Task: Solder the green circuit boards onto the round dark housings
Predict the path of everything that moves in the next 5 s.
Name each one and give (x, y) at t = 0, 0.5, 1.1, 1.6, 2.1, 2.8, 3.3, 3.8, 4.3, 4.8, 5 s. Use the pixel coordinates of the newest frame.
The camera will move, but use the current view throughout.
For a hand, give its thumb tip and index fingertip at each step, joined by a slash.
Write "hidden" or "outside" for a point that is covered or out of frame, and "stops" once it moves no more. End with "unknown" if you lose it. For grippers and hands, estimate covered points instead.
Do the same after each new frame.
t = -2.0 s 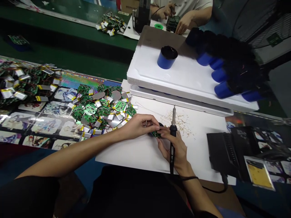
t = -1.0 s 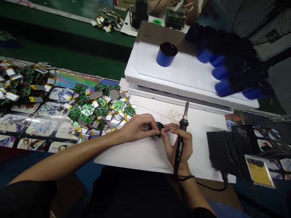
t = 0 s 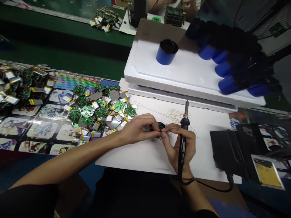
black soldering iron: (183, 139) (182, 139) (179, 139) (202, 146) (212, 148) (200, 153) (198, 152) (199, 152) (210, 151) (185, 144) (179, 141)
left hand: (162, 133)/(157, 134) (161, 133)/(159, 133) (159, 132)/(158, 134) (154, 132)/(156, 135) stops
right hand: (163, 134)/(173, 132) (162, 134)/(171, 133) (162, 136)/(169, 135) (208, 149)/(201, 130) (204, 141)/(200, 139) (185, 145)/(186, 144) (183, 145)/(184, 145) (183, 144)/(185, 144) (203, 144)/(207, 144) (165, 143)/(172, 135) (157, 142)/(168, 131)

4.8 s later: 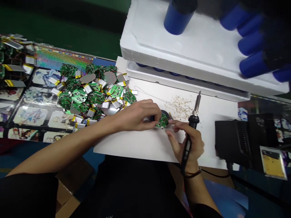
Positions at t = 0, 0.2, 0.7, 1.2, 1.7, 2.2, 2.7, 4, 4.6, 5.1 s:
black soldering iron: (190, 134) (184, 131) (184, 125) (181, 126) (180, 128) (198, 139) (208, 161) (201, 159) (201, 159) hidden
green circuit board: (162, 121) (162, 122) (164, 117) stops
left hand: (157, 121)/(157, 124) (157, 121)/(157, 124) (161, 120)/(160, 121) stops
right hand: (167, 133)/(176, 125) (159, 131)/(172, 120) (165, 126)/(170, 116) (165, 124)/(167, 117) (164, 125)/(168, 119) (185, 135)/(187, 126) (201, 157)/(197, 148) (191, 153)/(189, 148) (193, 152)/(190, 147) unknown

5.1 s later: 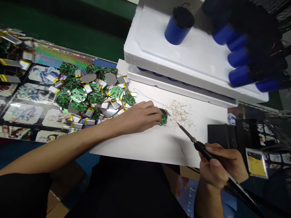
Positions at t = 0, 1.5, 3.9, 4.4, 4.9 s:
black soldering iron: hidden (203, 150) hidden hidden (201, 138)
green circuit board: (163, 119) (170, 121) hidden hidden hidden
round dark blue housing: hidden outside outside (208, 0) (196, 3)
left hand: (160, 121)/(158, 123) (158, 131)/(164, 114) outside unknown

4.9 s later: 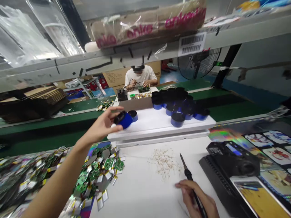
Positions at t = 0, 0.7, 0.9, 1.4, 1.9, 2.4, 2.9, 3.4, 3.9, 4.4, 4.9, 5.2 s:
black soldering iron: (192, 185) (195, 199) (192, 194) (192, 192) (193, 191) (167, 187) (157, 174) (151, 175) (151, 179) (176, 183) (162, 186) (158, 187)
round dark blue housing: (123, 120) (143, 184) (143, 184) (143, 184) (143, 184) (143, 184) (143, 184) (143, 184) (143, 184) (144, 182) (141, 176) (141, 178)
green circuit board: hidden hidden hidden (107, 151) (98, 150) (137, 162) (137, 164) (135, 165) (136, 168) (158, 176) (147, 178) (143, 182)
left hand: (124, 127)/(122, 109) (129, 175)/(133, 158) (107, 148)/(110, 150) (108, 156)/(110, 150) (97, 151)/(96, 144) (138, 166)/(139, 155) (138, 172)/(137, 161) (140, 171)/(136, 164) (139, 175)/(132, 172) (141, 195)/(151, 170) (140, 186)/(144, 170) (137, 183)/(143, 177)
right hand: (181, 190)/(180, 186) (179, 188)/(179, 184) (177, 187)/(180, 183) (178, 188)/(182, 183) (179, 188)/(183, 184) (149, 185)/(154, 178) (145, 174)/(146, 169) (138, 180)/(137, 169) (139, 182)/(134, 174) (160, 189)/(163, 175) (150, 189)/(149, 176) (148, 190)/(144, 179)

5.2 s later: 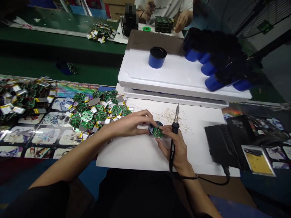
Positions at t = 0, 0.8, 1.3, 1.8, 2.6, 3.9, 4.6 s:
black soldering iron: (174, 139) (170, 140) (175, 135) (178, 135) (190, 145) (194, 151) (193, 153)
left hand: (151, 132)/(158, 128) (159, 129)/(154, 129) (158, 131)/(156, 130) (157, 131)/(157, 130) (153, 130)/(154, 133) (151, 131)/(151, 134) (151, 131)/(151, 135)
right hand: (159, 138)/(162, 131) (157, 137)/(159, 132) (160, 131)/(165, 126) (159, 130)/(167, 129) (180, 141)/(176, 135) (181, 142)/(181, 142) (180, 143)/(179, 143)

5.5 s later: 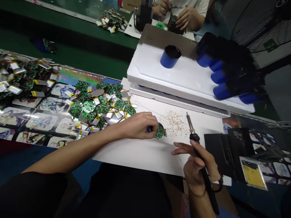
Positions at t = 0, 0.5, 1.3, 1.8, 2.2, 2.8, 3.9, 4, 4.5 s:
black soldering iron: (200, 156) (174, 142) (173, 139) (200, 158) (195, 176) (190, 175) (186, 174) (186, 176) (208, 161)
left hand: (153, 131)/(154, 134) (155, 131)/(155, 133) (159, 131)/(159, 132) stops
right hand: (199, 161)/(191, 141) (159, 140)/(166, 131) (161, 135)/(164, 131) (201, 159)/(201, 145) (183, 166)/(185, 162) (180, 162)/(181, 159) (176, 163)/(174, 161) (177, 165)/(176, 162) (200, 152)/(207, 150)

